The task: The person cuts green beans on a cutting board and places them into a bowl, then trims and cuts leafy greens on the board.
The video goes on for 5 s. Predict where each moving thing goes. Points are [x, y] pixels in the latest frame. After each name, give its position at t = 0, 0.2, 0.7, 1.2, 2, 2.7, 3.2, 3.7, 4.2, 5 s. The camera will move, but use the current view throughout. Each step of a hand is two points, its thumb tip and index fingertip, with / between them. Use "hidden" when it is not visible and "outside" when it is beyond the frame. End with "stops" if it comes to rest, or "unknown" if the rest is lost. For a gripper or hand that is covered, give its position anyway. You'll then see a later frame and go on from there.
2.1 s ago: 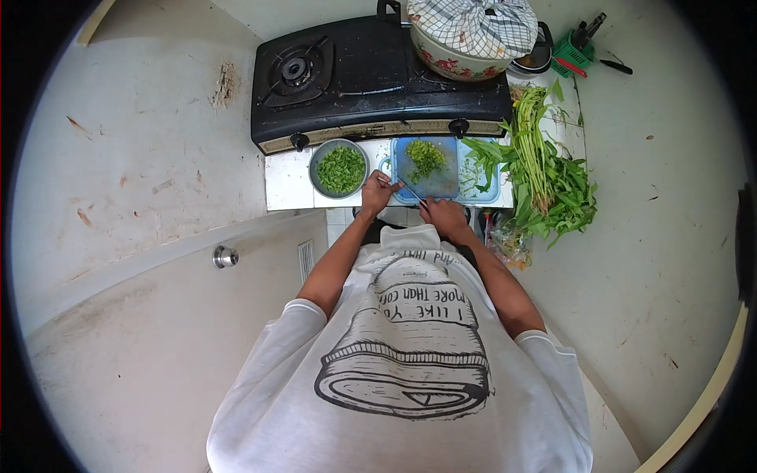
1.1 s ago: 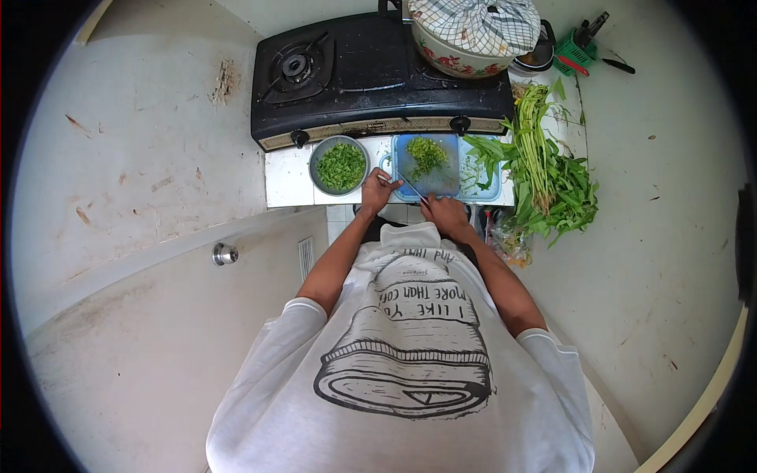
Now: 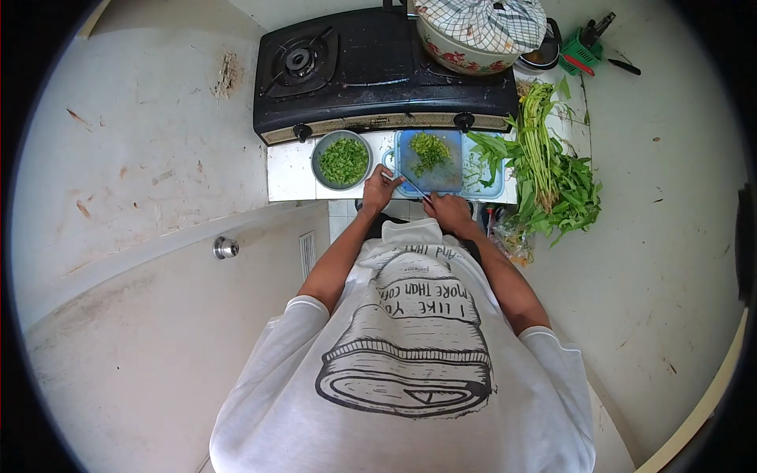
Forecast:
kitchen knife with dark red handle: [422, 194] [425, 193] [436, 177] [436, 177] [494, 200] [519, 221] [509, 234] [528, 175] [517, 152] [525, 156]
left hand: [404, 180]/[389, 178] [399, 176]/[389, 179] [411, 170]/[413, 153] [416, 176]/[422, 155] [435, 168]/[437, 156] [472, 170]/[485, 165] [482, 168]/[484, 166] [490, 173]/[493, 169] [486, 170]/[491, 166] [480, 161]/[485, 158]
right hand: [425, 204]/[436, 202] [428, 202]/[438, 200] [439, 186]/[450, 188] [445, 187]/[454, 184] [489, 209]/[496, 213] [513, 227]/[515, 234] [501, 238]/[499, 248] [513, 185]/[518, 183] [500, 174]/[507, 171] [507, 175]/[514, 175]

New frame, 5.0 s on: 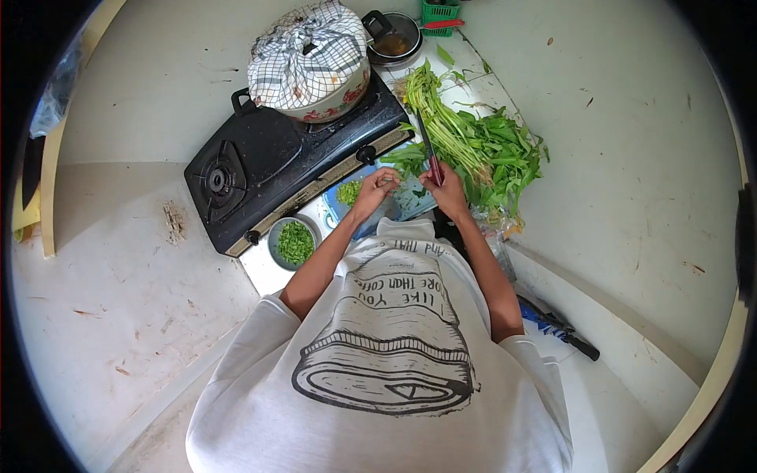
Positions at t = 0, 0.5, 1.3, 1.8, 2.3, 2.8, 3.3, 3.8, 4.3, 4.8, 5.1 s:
small bunch of thin green stem offcuts: [392, 181] [391, 181] hidden hidden hidden [397, 183] [410, 178] [397, 180] [397, 181] [397, 182] [404, 176]
left hand: [396, 183]/[400, 177] [392, 187]/[400, 176] [401, 193]/[406, 187] [402, 191]/[402, 183] [402, 192]/[401, 183] [405, 185]/[405, 178] [411, 177]/[412, 175] [401, 181]/[402, 179] [407, 199]/[413, 193] [407, 183]/[408, 179] [407, 183]/[403, 173]
right hand: [424, 180]/[431, 176] [423, 178]/[427, 174] [433, 180]/[438, 174] [430, 180]/[434, 173] [433, 181]/[437, 176] [428, 182]/[433, 173] [420, 178]/[427, 173] [428, 174]/[435, 172] [434, 179]/[442, 178] [429, 178]/[435, 176] [413, 176]/[412, 165]

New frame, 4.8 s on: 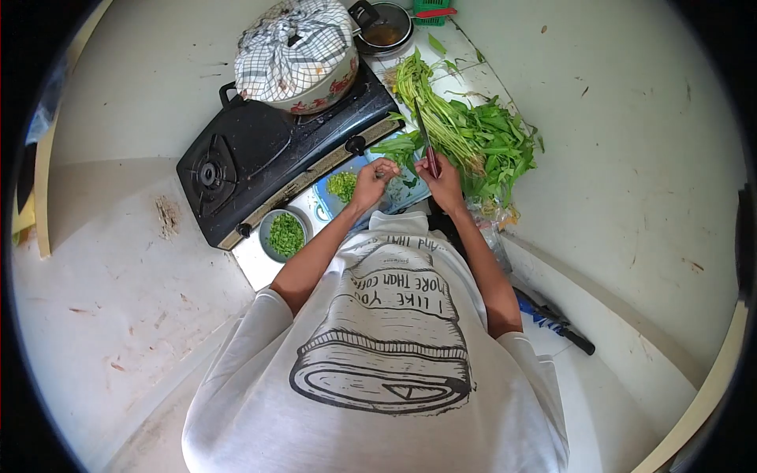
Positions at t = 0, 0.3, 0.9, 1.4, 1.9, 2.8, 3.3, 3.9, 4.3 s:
kitchen knife with dark red handle: [427, 144] [410, 138] [385, 143] [385, 146] [396, 135] [392, 134] [380, 148] stops
small bunch of thin green stem offcuts: [387, 173] [392, 167] [374, 175] [370, 175] [372, 169] [382, 167] [375, 175] [376, 177] [364, 189]
left hand: [396, 173]/[397, 170] [395, 173]/[392, 163] [378, 176]/[376, 165] [360, 171]/[363, 164] [363, 167]/[366, 163] [371, 167]/[375, 164] [362, 170]/[369, 163] [368, 174]/[373, 170] [363, 187]/[360, 177]
right hand: [418, 168]/[424, 166] [401, 166]/[400, 155] [385, 173]/[390, 167] [383, 177]/[386, 171] [391, 166]/[397, 161] [389, 163]/[393, 158] [381, 179]/[385, 167] [391, 171]/[392, 165] [392, 173]/[392, 168]

